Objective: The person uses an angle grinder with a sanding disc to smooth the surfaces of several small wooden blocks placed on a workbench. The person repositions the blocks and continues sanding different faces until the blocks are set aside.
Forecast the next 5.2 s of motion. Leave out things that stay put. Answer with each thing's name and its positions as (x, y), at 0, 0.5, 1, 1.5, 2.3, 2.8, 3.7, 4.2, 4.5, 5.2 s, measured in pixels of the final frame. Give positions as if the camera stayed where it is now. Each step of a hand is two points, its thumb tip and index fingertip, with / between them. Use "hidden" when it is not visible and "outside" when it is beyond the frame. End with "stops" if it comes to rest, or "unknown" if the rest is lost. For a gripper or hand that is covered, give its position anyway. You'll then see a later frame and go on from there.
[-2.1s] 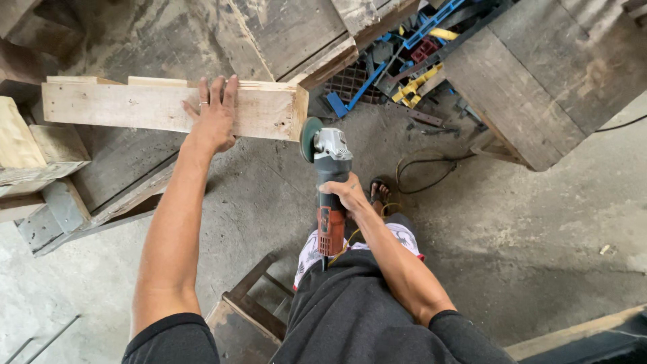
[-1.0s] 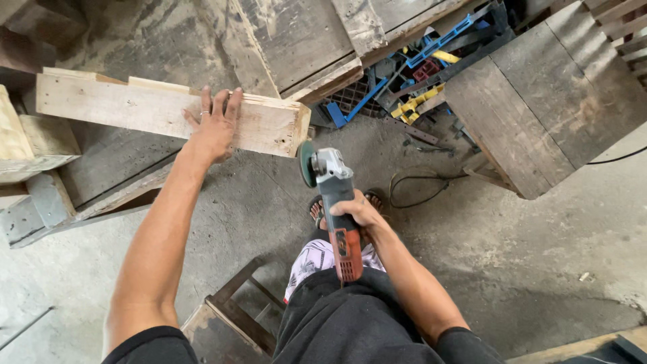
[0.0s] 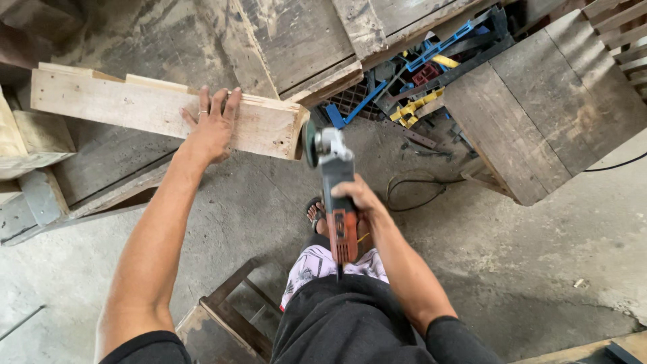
orange and grey angle grinder: (339, 191) (335, 221) (337, 193) (336, 176) (330, 182) (332, 179) (325, 190) (354, 189) (387, 166) (427, 93)
pale wooden plank with blocks attached: (168, 109) (169, 111) (167, 109) (163, 109) (164, 109) (164, 108) (161, 108) (155, 108) stops
left hand: (227, 154)/(246, 78) (227, 156)/(246, 77) (225, 155)/(247, 74) (232, 155)/(246, 76) (232, 154)/(247, 75) (223, 149)/(246, 76) (232, 145)/(242, 66) (304, 184)/(273, 154) (377, 244)/(374, 212) (377, 189)/(396, 152)
right hand: (326, 189)/(316, 177) (325, 219)/(312, 200) (322, 187)/(317, 166) (321, 171)/(321, 159) (314, 179)/(319, 161) (315, 175)/(323, 156) (311, 186)/(314, 169) (342, 180)/(347, 162) (383, 165)/(380, 147) (426, 87)/(436, 60)

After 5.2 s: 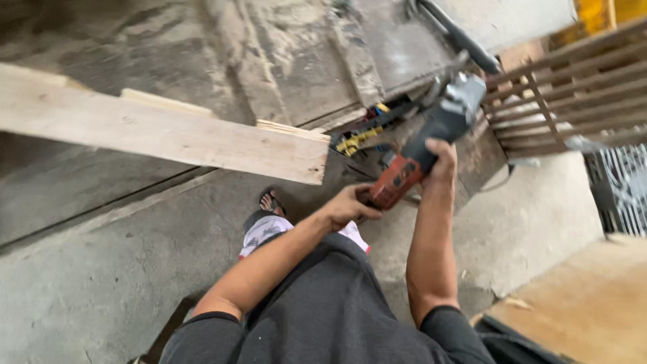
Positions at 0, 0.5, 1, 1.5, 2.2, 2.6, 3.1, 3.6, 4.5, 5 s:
orange and grey angle grinder: (429, 142) (440, 91) (438, 49) (416, 55) (395, 29) (390, 28) (397, 31) (397, 31) hidden hidden
pale wooden plank with blocks attached: (142, 127) (142, 127) (142, 127) (142, 127) (142, 127) (142, 127) (142, 127) (169, 124) outside outside
left hand: (387, 214)/(394, 183) (403, 162)/(403, 143) (412, 123)/(410, 111) (401, 129)/(378, 113) (421, 77)/(383, 72) (423, 91)/(385, 73) (307, 215)/(288, 203) (242, 331)/(247, 328) (86, 343)/(99, 333) outside
right hand: (432, 138)/(431, 118) (454, 68)/(439, 59) (453, 29)/(427, 23) (428, 38)/(405, 32) (384, 35)/(386, 27) (376, 52)/(405, 14) (335, 114)/(337, 58) (224, 150)/(193, 87) outside outside

